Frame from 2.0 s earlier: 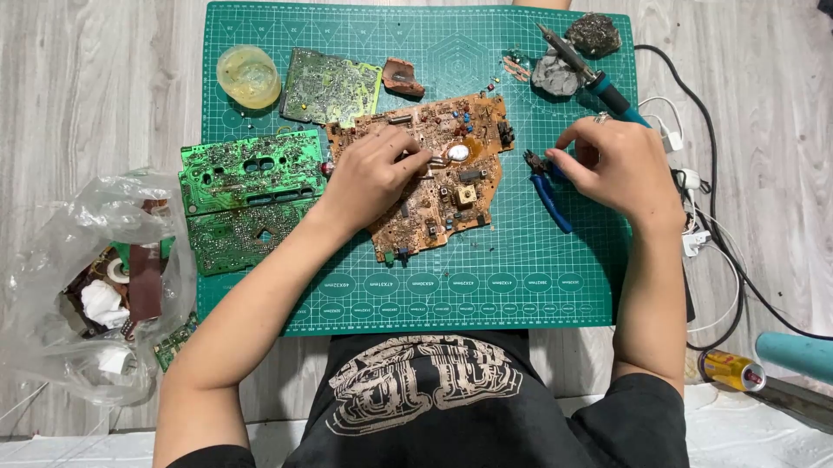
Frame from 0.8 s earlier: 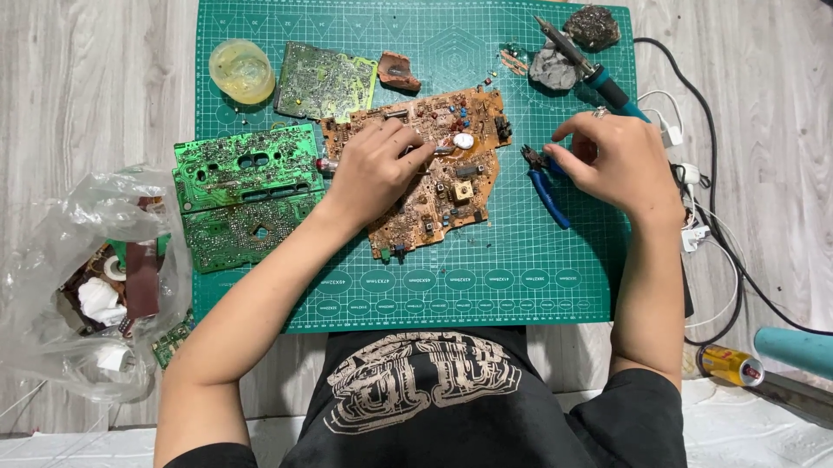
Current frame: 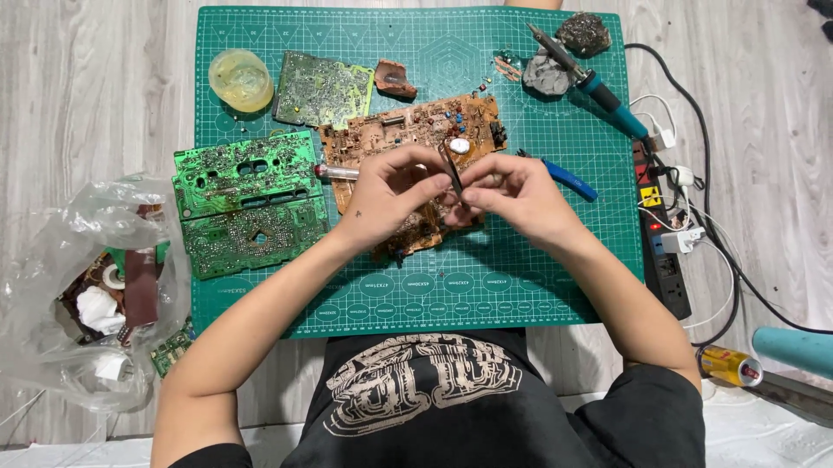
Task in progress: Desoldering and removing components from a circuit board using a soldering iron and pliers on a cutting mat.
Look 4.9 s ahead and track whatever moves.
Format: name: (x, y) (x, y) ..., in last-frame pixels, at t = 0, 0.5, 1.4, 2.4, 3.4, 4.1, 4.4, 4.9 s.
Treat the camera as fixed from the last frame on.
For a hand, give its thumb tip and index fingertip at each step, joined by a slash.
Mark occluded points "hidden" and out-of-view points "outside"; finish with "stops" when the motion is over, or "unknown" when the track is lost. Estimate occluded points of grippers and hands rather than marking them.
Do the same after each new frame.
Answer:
red screwdriver with clear handle: (351, 174) (351, 174) (351, 174) (361, 181) (392, 161) (400, 171) (398, 170) (391, 166)
curved metal tweezers: (452, 170) (528, 123) (511, 124) (520, 136) (504, 153) (494, 163) (492, 164) (502, 152)
left hand: (451, 181)/(453, 166) (360, 133)/(355, 116) (361, 248)/(359, 107) (352, 183)/(344, 175) (364, 164)/(390, 163) (381, 185)/(398, 177) (382, 180)/(396, 175) (372, 171)/(384, 169)
right hand: (464, 199)/(457, 181) (545, 136)/(532, 121) (496, 131)/(495, 125) (503, 138)/(507, 134) (500, 155)/(501, 149) (488, 162)/(487, 158) (488, 169)/(486, 165) (516, 143)/(512, 149)

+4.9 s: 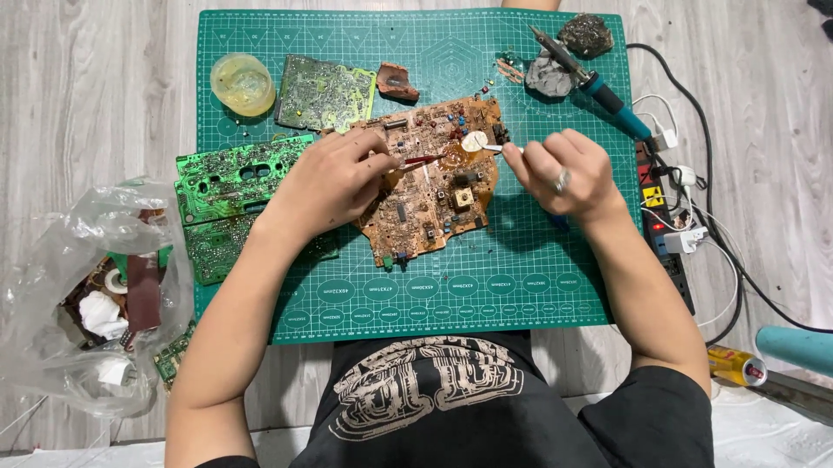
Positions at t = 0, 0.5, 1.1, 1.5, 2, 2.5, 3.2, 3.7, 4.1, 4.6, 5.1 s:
red screwdriver with clear handle: (397, 164) (400, 165) (401, 165) (401, 166) (398, 165) (397, 165) (338, 116) (314, 104) (319, 109) stops
curved metal tweezers: (505, 149) (511, 161) (507, 165) (497, 157) (487, 153) (485, 154) (487, 152) (484, 147) (487, 150) (489, 143) (492, 140)
left hand: (375, 170)/(388, 168) (376, 172)/(389, 169) (377, 175)/(389, 169) (378, 174)/(385, 170) (376, 172)/(390, 165) (374, 172)/(390, 166) (328, 115)/(337, 108) (296, 110)/(298, 99) (295, 126)/(298, 107) (298, 125)/(303, 110) (326, 139)/(322, 128)
right hand: (520, 141)/(515, 147) (528, 154)/(517, 155) (519, 159)/(511, 160) (511, 148)/(518, 155) (491, 143)/(494, 147) (492, 143)/(494, 149) (496, 145)/(494, 140) (495, 143)/(498, 138) (496, 142)/(500, 140) (501, 139)/(504, 134) (505, 138)/(507, 134)

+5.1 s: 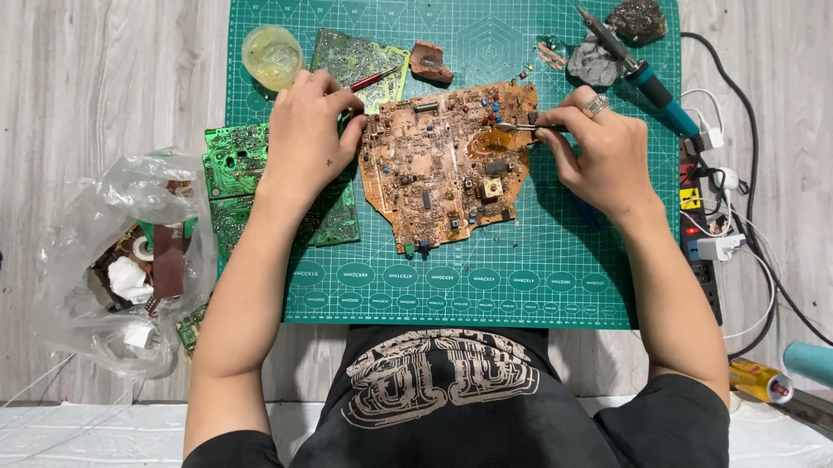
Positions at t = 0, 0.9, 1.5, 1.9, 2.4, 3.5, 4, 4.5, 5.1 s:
large circuit board, brown on one side and green on the other: (446, 164) (445, 166) (444, 166) (449, 163) (452, 157) (435, 157) (473, 158) (491, 177) (481, 201)
curved metal tweezers: (531, 127) (530, 127) (545, 118) (572, 99) (600, 81) (602, 79) (666, 55) (671, 53) (675, 51)
round silver solder blob: (505, 127) (503, 128) (518, 116) (545, 93) (576, 70) (579, 64) (654, 33) stops
left hand: (357, 118)/(354, 107) (358, 116)/(359, 114) (358, 114)/(356, 81) (366, 108)/(347, 72) (358, 102)/(337, 74) (346, 96)/(316, 65) (365, 135)/(320, 112) (378, 157)/(359, 173) (390, 175)/(382, 198)
right hand: (544, 127)/(547, 122) (542, 128)/(546, 123) (554, 120)/(556, 114) (581, 104)/(583, 102) (605, 90)/(605, 89) (606, 86)/(606, 86) (666, 66)/(663, 71) (670, 63)/(671, 64) (673, 60)/(672, 61)

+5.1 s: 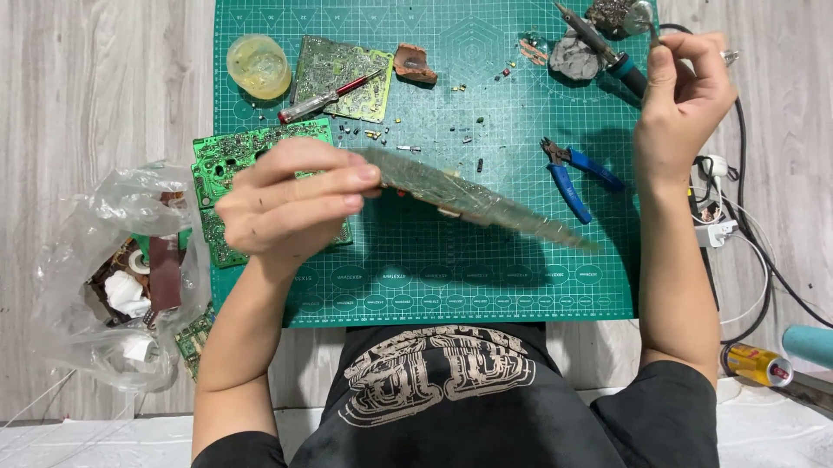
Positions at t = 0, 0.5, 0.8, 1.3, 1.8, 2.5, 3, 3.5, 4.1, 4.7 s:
large circuit board, brown on one side and green on the other: (462, 198) (436, 180) (468, 174) (480, 185) (477, 189) (483, 187) (491, 187) (500, 183) (500, 183) (475, 179)
curved metal tweezers: (655, 39) (648, 37) (652, 36) (649, 38) (639, 44) (632, 47) stops
round silver solder blob: (638, 18) (632, 18) (635, 18) (631, 20) (623, 24) (615, 29) stops
left hand: (372, 175)/(364, 199) (342, 126)/(333, 131) (365, 140)/(367, 143) (359, 211)/(367, 194) (337, 155)/(386, 126) (401, 238)/(429, 101) (419, 231)/(430, 104) (419, 136)/(429, 74) (417, 136)/(425, 89) (378, 151)/(390, 116)
right hand: (654, 48)/(653, 49) (648, 47)/(648, 49) (653, 47)/(654, 47) (649, 48)/(650, 50) (641, 52)/(641, 56) (637, 55)/(635, 59) stops

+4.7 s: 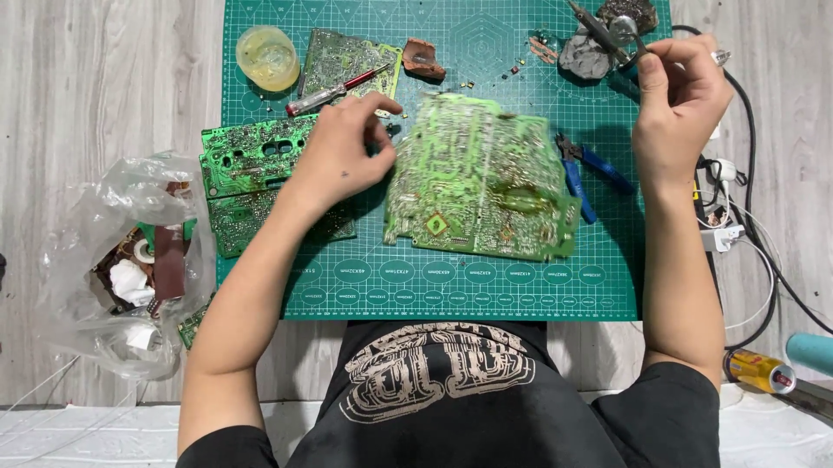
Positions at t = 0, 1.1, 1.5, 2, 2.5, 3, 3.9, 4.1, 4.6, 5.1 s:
red screwdriver with clear handle: (338, 90) (338, 90) (338, 90) (338, 90) (338, 90) (338, 90) (337, 88) (334, 95) (345, 100) (385, 82)
curved metal tweezers: (640, 47) (599, 54) (439, 44) (350, 42) (354, 40) (348, 31) (524, 132) (526, 136) (557, 133) (579, 111)
round silver solder blob: (623, 29) (576, 41) (407, 50) (330, 56) (336, 47) (329, 38) (335, 45) stops
left hand: (383, 148)/(396, 114) (342, 86)/(318, 8) (267, 74)/(273, 58) (276, 79)/(269, 62) (264, 76)/(262, 62) (271, 76)/(266, 60) (308, 99)/(307, 84) (309, 100)/(308, 89) (318, 103)/(321, 90) (378, 99)/(389, 84)
right hand: (643, 57)/(645, 57) (607, 64)/(606, 68) (456, 36)/(458, 44) (355, 34)/(355, 33) (361, 28)/(359, 31) (359, 22)/(359, 24) (522, 135)/(518, 127) (522, 140)/(524, 127) (555, 130)/(561, 123) (588, 124)/(591, 116)

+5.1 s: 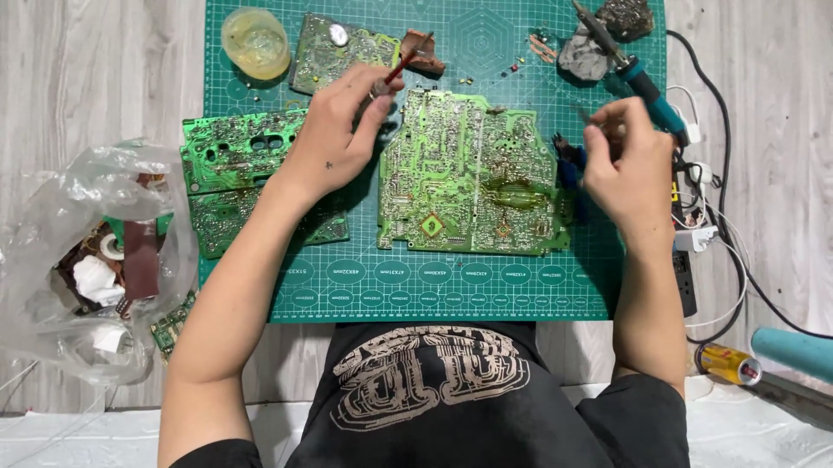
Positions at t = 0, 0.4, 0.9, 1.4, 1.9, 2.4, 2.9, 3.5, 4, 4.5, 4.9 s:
large circuit board, brown on one side and green on the other: (469, 175) (466, 175) (467, 173) (464, 172) (464, 168) (462, 155) (465, 141) (468, 152) (465, 153) (449, 127) (447, 128)
red screwdriver with clear handle: (389, 77) (403, 89) (392, 81) (385, 74) (381, 64) (349, 46) (349, 45) (362, 54) (372, 64) (334, 53) (377, 112)
curved metal tweezers: (587, 118) (585, 128) (619, 107) (599, 125) (615, 119) (634, 103) (655, 97) (603, 113) (622, 108) (613, 86) (549, 172)
left hand: (389, 99)/(401, 83) (403, 111)/(418, 92) (394, 102)/(409, 87) (389, 98)/(401, 87) (387, 95)/(399, 86) (365, 77)/(377, 75) (362, 77)/(373, 82) (370, 88)/(387, 89) (374, 99)/(393, 107) (342, 89)/(358, 93) (386, 196)/(374, 123)
right hand: (596, 132)/(600, 124) (589, 142)/(594, 139) (617, 118)/(627, 111) (603, 140)/(605, 139) (615, 130)/(618, 123) (627, 111)/(636, 103) (652, 98)/(656, 89) (593, 126)/(604, 118) (615, 111)/(619, 106) (607, 101)/(619, 89) (536, 185)/(539, 166)

